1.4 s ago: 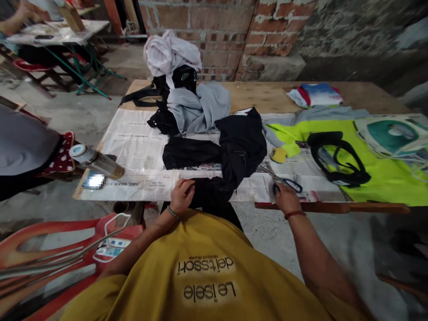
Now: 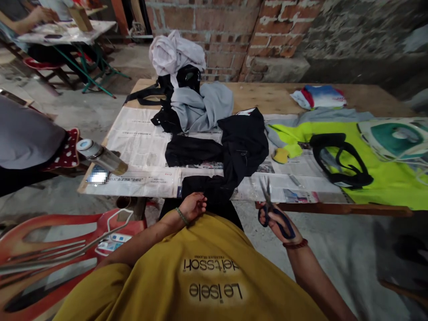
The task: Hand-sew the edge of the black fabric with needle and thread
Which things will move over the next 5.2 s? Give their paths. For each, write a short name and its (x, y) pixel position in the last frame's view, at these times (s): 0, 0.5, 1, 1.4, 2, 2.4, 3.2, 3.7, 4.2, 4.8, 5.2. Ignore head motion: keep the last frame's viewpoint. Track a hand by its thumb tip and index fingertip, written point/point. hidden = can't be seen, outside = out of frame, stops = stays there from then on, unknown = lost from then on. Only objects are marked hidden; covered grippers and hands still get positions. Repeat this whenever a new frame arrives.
blue-handled scissors: (270, 208) (234, 212) (225, 205) (220, 199) (274, 182) stops
sewing needle with thread: hidden hidden hidden hidden hidden hidden hidden hidden hidden (200, 187) (212, 182)
left hand: (203, 196)/(203, 194) (204, 194)/(203, 196) (204, 194)/(204, 197) (206, 200)/(207, 202) (210, 198)/(211, 200) (210, 200)/(210, 202) (211, 202)/(211, 204) (210, 193)/(210, 196) (206, 184)/(206, 186) (201, 187)/(203, 187) (202, 186)/(203, 186)
right hand: (268, 213)/(263, 205) (234, 217)/(229, 215) (227, 207)/(221, 209) (220, 205)/(216, 203) (274, 189)/(278, 185) (268, 173)/(267, 176) (242, 152)/(241, 153) (377, 155)/(380, 147) (355, 165)/(377, 150) (201, 190)/(198, 187) (211, 185)/(210, 188)

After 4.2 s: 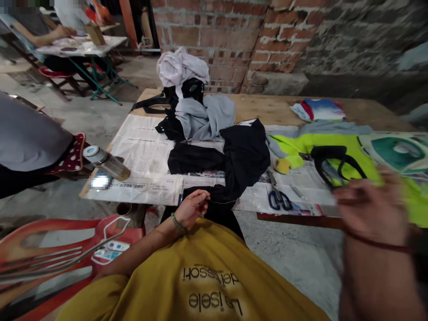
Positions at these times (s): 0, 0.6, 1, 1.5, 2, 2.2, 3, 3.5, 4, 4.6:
sewing needle with thread: hidden (202, 197) (214, 192) (215, 194) (214, 193) (213, 195) (212, 198) (208, 198) stops
left hand: (208, 194)/(208, 195) (203, 196)/(205, 196) (204, 195)/(205, 196) (204, 206)/(205, 210) (188, 246)/(199, 243) (202, 211)/(209, 208) (201, 206)/(208, 208) (204, 207)/(205, 208) (201, 202)/(204, 200) (202, 207)/(205, 207)
right hand: (357, 180)/(379, 167) (203, 200)/(200, 196) (214, 195)/(212, 197) (218, 195)/(216, 197) (217, 197)/(215, 198) (214, 198)/(212, 200) (214, 201)/(212, 203) (210, 201)/(208, 202) (206, 203)/(203, 205) (206, 203)/(205, 205)

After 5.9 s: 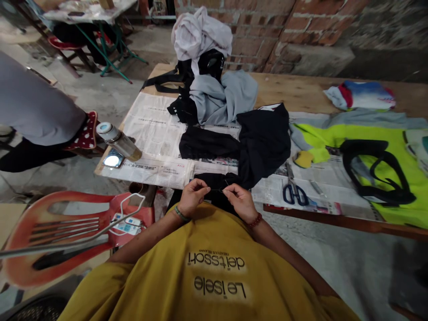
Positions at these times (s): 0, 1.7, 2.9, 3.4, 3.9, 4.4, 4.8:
black fabric garment: (246, 154) (246, 154) (248, 155) (246, 153) (242, 149) (241, 145) (238, 149)
sewing needle with thread: (223, 187) hidden hidden hidden (239, 153) hidden hidden
left hand: (212, 188)/(205, 187) (218, 196)/(217, 188) (209, 180)/(212, 177) (190, 170)/(192, 170) (194, 163)/(193, 165) (179, 150)/(177, 141) (168, 181)/(174, 171)

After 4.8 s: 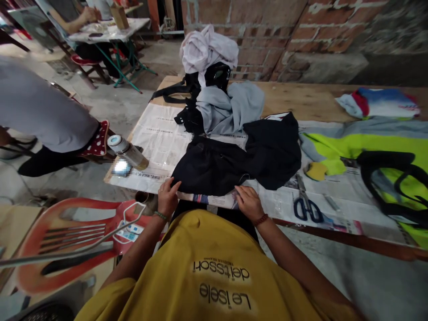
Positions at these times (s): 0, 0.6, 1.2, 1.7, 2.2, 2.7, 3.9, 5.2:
black fabric garment: (244, 160) (245, 162) (255, 167) stops
sewing needle with thread: hidden hidden (286, 160) (259, 172) hidden hidden hidden (253, 178)
left hand: (173, 192)/(179, 182) (184, 189)/(186, 184) (191, 181)/(192, 182) (181, 181)/(185, 177) (175, 183)/(181, 178) (229, 191)/(232, 183) (229, 185)/(228, 189) (234, 187)/(234, 188)
right hand: (238, 195)/(234, 187) (242, 188)/(237, 188) (284, 171)/(279, 173) (250, 182)/(252, 182) (251, 186)/(247, 184) (252, 188)/(248, 187) (252, 185)/(248, 184) (259, 183)/(251, 179)

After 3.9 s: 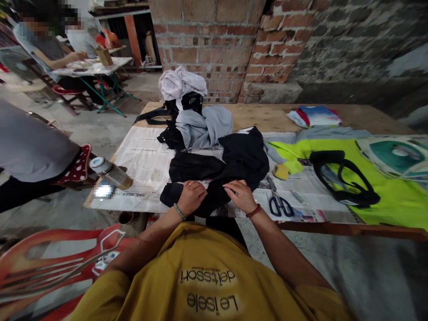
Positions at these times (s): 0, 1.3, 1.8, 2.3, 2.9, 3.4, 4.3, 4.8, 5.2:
sewing needle with thread: hidden (225, 181) hidden hidden hidden hidden (213, 193) stops
left hand: (206, 191)/(206, 195) (211, 192)/(212, 193) (208, 190)/(208, 194) (207, 189)/(208, 189) (206, 190)/(209, 189) (207, 190)/(209, 189) (209, 193)/(213, 192) (211, 192)/(215, 190) (212, 196)/(216, 194)
right hand: (226, 188)/(223, 188) (230, 185)/(224, 182) (268, 190)/(264, 185) unknown

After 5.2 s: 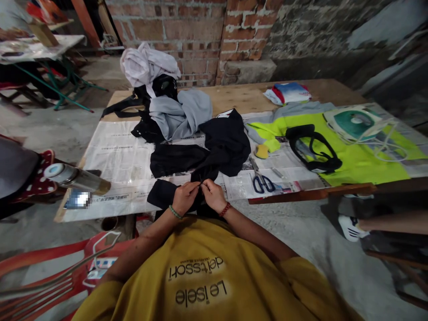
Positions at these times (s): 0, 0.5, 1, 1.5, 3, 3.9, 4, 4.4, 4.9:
sewing needle with thread: (201, 183) (202, 175) (193, 182) (193, 180) (236, 127) (215, 156) (201, 171) (192, 180) (191, 182)
left hand: (197, 187)/(201, 184) (192, 187)/(197, 184) (192, 187)/(196, 185) stops
right hand: (201, 184)/(200, 189) (205, 173)/(203, 175) (195, 182)/(194, 184) (194, 178)/(195, 178) (235, 122)/(232, 119) (220, 150)/(217, 149) (206, 168)/(202, 169) (198, 177)/(194, 181) (197, 179)/(193, 184)

